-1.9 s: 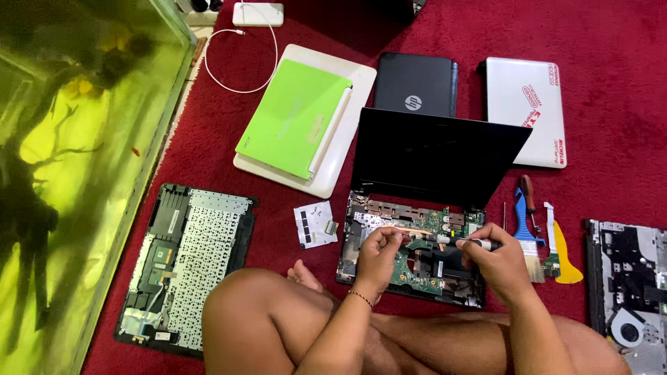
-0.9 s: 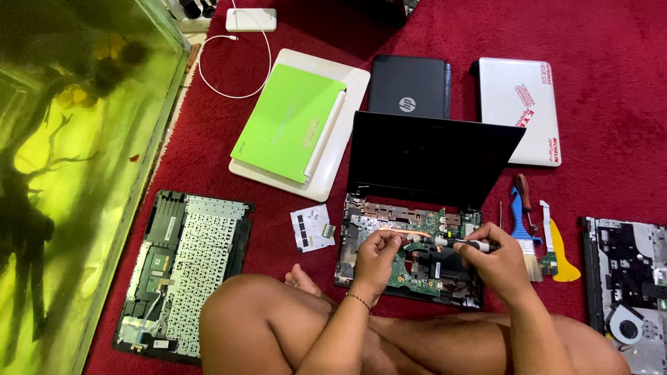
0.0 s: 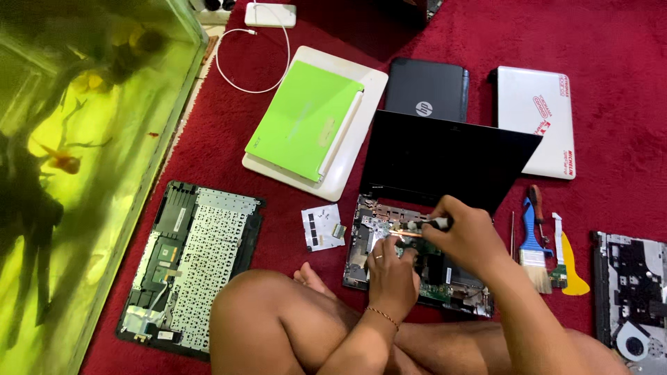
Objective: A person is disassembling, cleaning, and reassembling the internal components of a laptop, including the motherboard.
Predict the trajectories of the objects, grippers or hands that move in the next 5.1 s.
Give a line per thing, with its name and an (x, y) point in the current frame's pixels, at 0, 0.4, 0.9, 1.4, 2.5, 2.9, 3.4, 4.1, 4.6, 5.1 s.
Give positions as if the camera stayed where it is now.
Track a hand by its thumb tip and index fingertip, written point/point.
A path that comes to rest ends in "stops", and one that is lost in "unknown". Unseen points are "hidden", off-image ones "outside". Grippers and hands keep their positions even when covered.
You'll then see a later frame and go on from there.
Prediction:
black and silver precision screwdriver: (429, 224) (421, 219) (416, 218) (413, 218) (397, 223) (396, 221) hidden hidden hidden hidden
left hand: (410, 273)/(413, 256) (412, 274)/(405, 253) (415, 276)/(408, 248) (416, 276)/(409, 247) (412, 273)/(408, 248) (414, 273)/(410, 240) (414, 273)/(408, 246) stops
right hand: (428, 230)/(439, 226) (422, 224)/(433, 218) (416, 222)/(428, 216) (412, 223)/(423, 215) (398, 220)/(410, 210) (396, 218)/(406, 208) (396, 218)/(409, 206) (395, 216)/(409, 205) (394, 215)/(406, 203) (390, 213)/(408, 204)

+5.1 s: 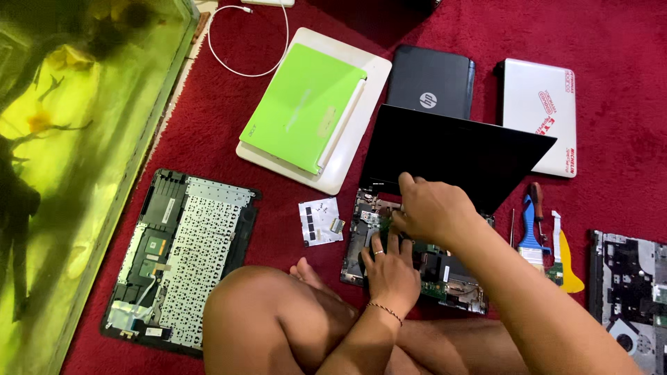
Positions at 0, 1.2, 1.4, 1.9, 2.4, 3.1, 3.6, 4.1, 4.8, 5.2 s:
black and silver precision screwdriver: hidden (401, 214) (397, 214) (400, 219) (347, 222) (446, 250) (466, 259) (483, 264) stops
left hand: (413, 269)/(406, 243) (412, 268)/(405, 243) (411, 270)/(407, 247) (408, 268)/(405, 245) (409, 258)/(402, 239) (398, 241)/(408, 247) (404, 240)/(409, 234) (417, 249)/(415, 246) (423, 256)/(424, 253) (424, 254)/(425, 253)
right hand: (392, 208)/(411, 199) (406, 209)/(417, 197) (406, 209)/(415, 203) (398, 224)/(410, 210) (347, 227)/(357, 218) (443, 255)/(447, 250) (466, 262)/(468, 262) (482, 263)/(484, 262) (484, 260)/(488, 263) (487, 259)/(490, 263)

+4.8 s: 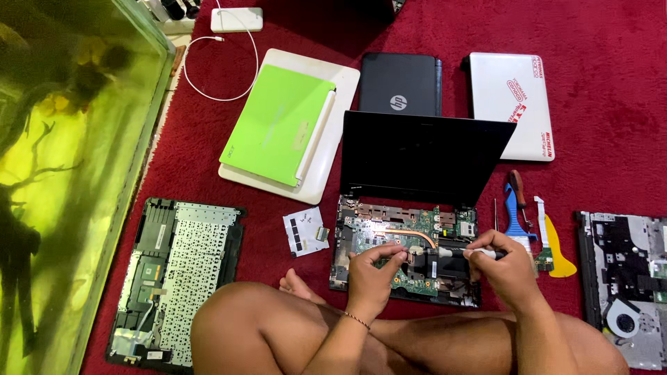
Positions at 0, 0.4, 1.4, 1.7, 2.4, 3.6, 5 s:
black and silver precision screwdriver: (466, 253) (468, 253) (443, 225) (426, 217) (415, 218) (392, 223) (391, 223)
left hand: (404, 254)/(406, 251) (405, 253)/(407, 251) (400, 276)/(387, 240) (404, 277)/(388, 235) (406, 276)/(391, 236) stops
right hand: (467, 252)/(471, 254) (469, 251)/(472, 254) (440, 230)/(441, 221) (424, 222)/(431, 216) (415, 220)/(422, 214) (391, 222)/(407, 210) (402, 219)/(400, 209)

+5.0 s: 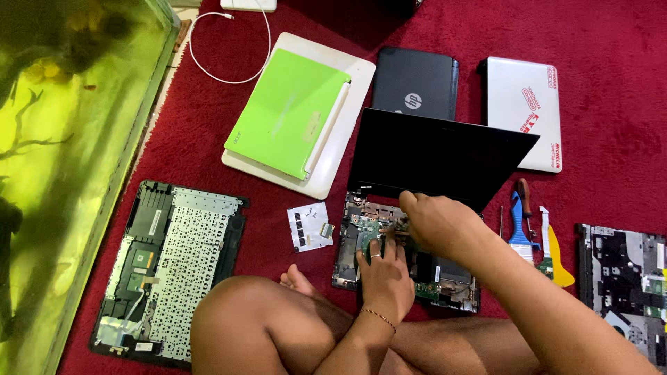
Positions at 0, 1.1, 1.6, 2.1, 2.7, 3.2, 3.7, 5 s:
right hand: (413, 220)/(412, 211) (402, 228)/(404, 209) (400, 219)/(415, 205) (402, 220)/(415, 213) (404, 212)/(419, 209) (404, 211)/(427, 215) (403, 209)/(421, 208) (404, 209)/(422, 207)

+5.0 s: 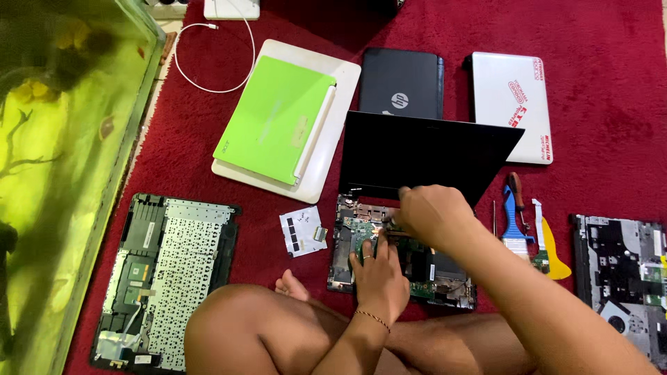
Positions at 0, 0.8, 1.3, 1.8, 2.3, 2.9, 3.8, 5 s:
black and silver precision screwdriver: (391, 219) (392, 221) (383, 221) (334, 227) (335, 224) (334, 223) (468, 251) (474, 251)
left hand: (402, 275)/(390, 244) (399, 275)/(390, 245) (397, 270)/(393, 241) (403, 266)/(394, 242) (402, 264)/(394, 241) (400, 264)/(394, 244) (401, 255)/(407, 247) (409, 267)/(401, 248)
right hand: (392, 210)/(410, 207) (396, 217)/(409, 209) (373, 224)/(389, 218) (335, 232)/(339, 224) (337, 227)/(343, 220) (334, 229)/(341, 220) (465, 249)/(472, 254) (468, 251)/(476, 254)

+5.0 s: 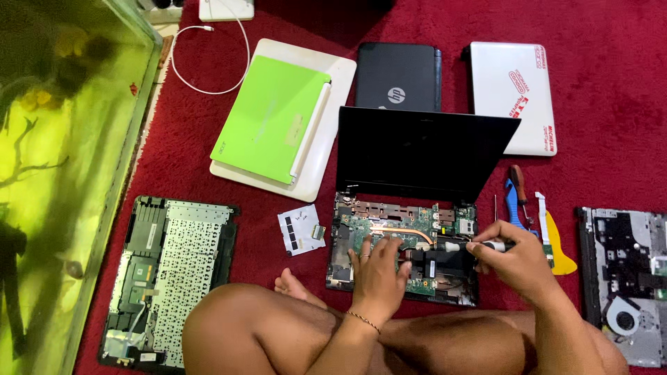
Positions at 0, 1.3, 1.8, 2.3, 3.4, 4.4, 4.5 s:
black and silver precision screwdriver: (474, 246) (399, 225) (386, 227) hidden (369, 230) hidden hidden
left hand: (408, 263)/(401, 244) (412, 286)/(402, 245) (416, 288)/(399, 241) stops
right hand: (468, 245)/(476, 248) (395, 229)/(401, 220) (385, 235)/(390, 228) (381, 229)/(382, 221) (369, 240)/(376, 214) (374, 233)/(378, 217) (380, 228)/(386, 226)

